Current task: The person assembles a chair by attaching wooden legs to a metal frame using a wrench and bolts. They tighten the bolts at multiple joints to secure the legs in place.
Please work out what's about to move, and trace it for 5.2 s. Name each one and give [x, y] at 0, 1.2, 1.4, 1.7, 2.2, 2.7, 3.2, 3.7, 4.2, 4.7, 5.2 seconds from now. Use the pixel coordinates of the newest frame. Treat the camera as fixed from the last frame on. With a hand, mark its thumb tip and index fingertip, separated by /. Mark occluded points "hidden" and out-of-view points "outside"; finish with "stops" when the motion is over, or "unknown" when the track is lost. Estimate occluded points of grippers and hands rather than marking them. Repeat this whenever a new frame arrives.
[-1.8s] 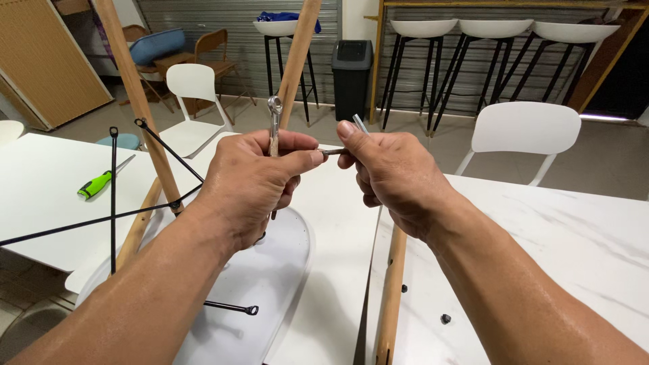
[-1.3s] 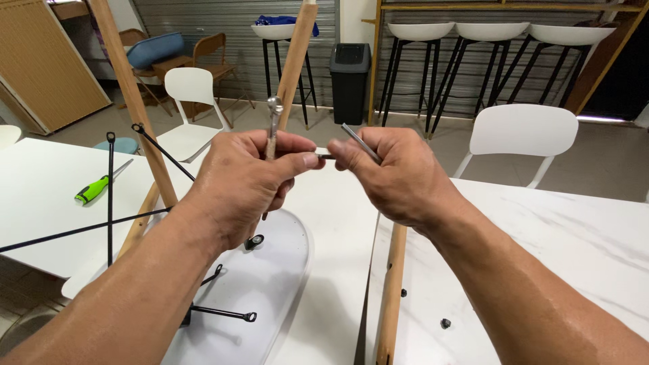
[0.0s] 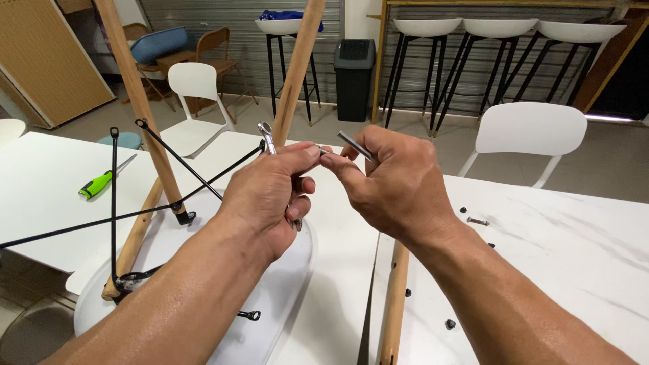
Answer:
small silver ratchet wrench: [273, 152] [298, 159] [302, 163] [309, 162] [300, 160] [295, 157] [296, 158] [326, 171] [367, 181] [377, 195] [361, 230]
metal hex key: [356, 146] [376, 149] [378, 161] [376, 147] [392, 150] [394, 150] [378, 144] [418, 182] [463, 197] [467, 210] [458, 276]
steel bolt: [323, 151] [349, 170] [349, 175] [357, 175] [346, 174] [345, 168] [352, 172] [372, 191] [411, 202] [421, 214] [446, 279]
left hand: [312, 149]/[314, 148] [340, 170]/[343, 170] [340, 178]/[343, 176] [348, 177]/[348, 172] [339, 181]/[339, 175] [338, 174]/[334, 169] [342, 178]/[337, 174] [365, 195]/[361, 190] [404, 203]/[401, 200] [408, 212]/[404, 204] [361, 250]/[371, 242]
right hand: [323, 157]/[351, 170] [357, 152]/[362, 193] [354, 164]/[363, 190] [360, 143]/[373, 188] [358, 157]/[353, 181] [354, 170]/[356, 174] [356, 145]/[370, 202] [380, 189]/[385, 211] [421, 206]/[424, 206] [435, 218]/[439, 233] [444, 291]/[458, 298]

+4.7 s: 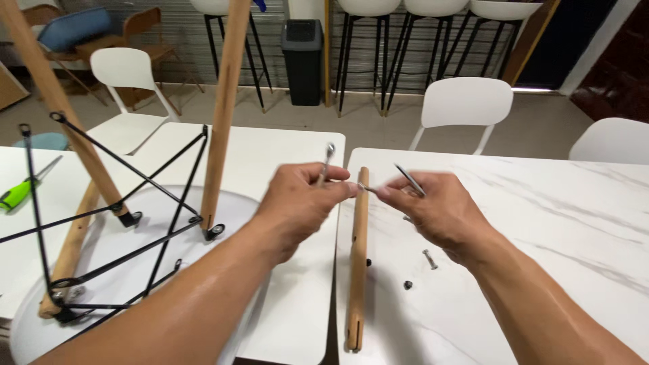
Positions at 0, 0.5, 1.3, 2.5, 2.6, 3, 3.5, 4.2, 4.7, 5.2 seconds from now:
small silver ratchet wrench: [323, 174] [312, 210] [39, 167] [7, 283] outside [19, 236] [29, 123] [106, 160] [109, 128] hidden
metal hex key: [410, 180] [409, 244] [297, 173] hidden hidden hidden hidden hidden hidden [286, 125]
steel bolt: [369, 190] [399, 248] hidden hidden hidden hidden hidden hidden hidden hidden
white shell chair with wooden legs and black metal frame: [134, 253] [134, 253] [134, 253] [134, 265] [140, 267] [155, 246] [165, 201] [203, 197] [194, 187] [199, 184]
left hand: [354, 188]/[351, 181] [313, 230]/[323, 221] [41, 134]/[77, 139] [40, 274]/[43, 287] [42, 271]/[45, 281] [53, 238]/[61, 242] [74, 138]/[64, 151] [138, 133]/[132, 141] [129, 137]/[129, 144] [126, 135]/[128, 139]
right hand: [382, 191]/[387, 205] [398, 259]/[411, 263] [304, 179]/[301, 186] [214, 142]/[221, 162] [223, 138]/[224, 167] [243, 97]/[244, 131] [313, 92]/[298, 130] [341, 125]/[325, 152] [311, 120]/[300, 128] [267, 140]/[275, 146]

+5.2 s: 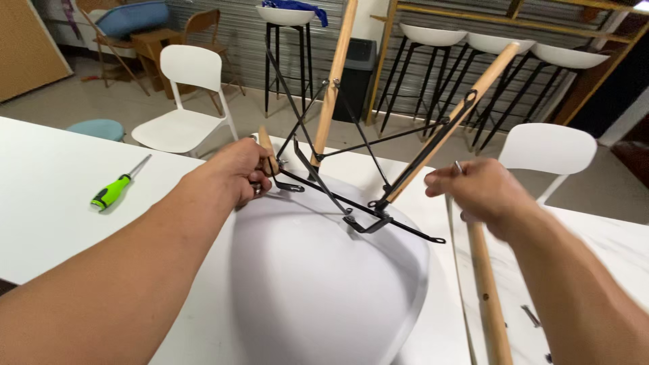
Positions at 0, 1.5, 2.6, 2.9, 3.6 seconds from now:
small silver ratchet wrench: hidden [253, 210] [250, 214] [258, 206] [289, 172]
metal hex key: [457, 167] [497, 228] hidden hidden hidden
white shell chair with wooden legs and black metal frame: [324, 208] [355, 226] [355, 228] [357, 229] [347, 228]
left hand: [266, 151]/[268, 156] [289, 212]/[290, 216] [284, 215]/[285, 219] [272, 216]/[282, 217] [280, 184]/[289, 188]
right hand: [436, 181]/[431, 185] [466, 225]/[463, 236] [474, 209]/[480, 226] [490, 200]/[478, 222] [431, 241]/[430, 247]

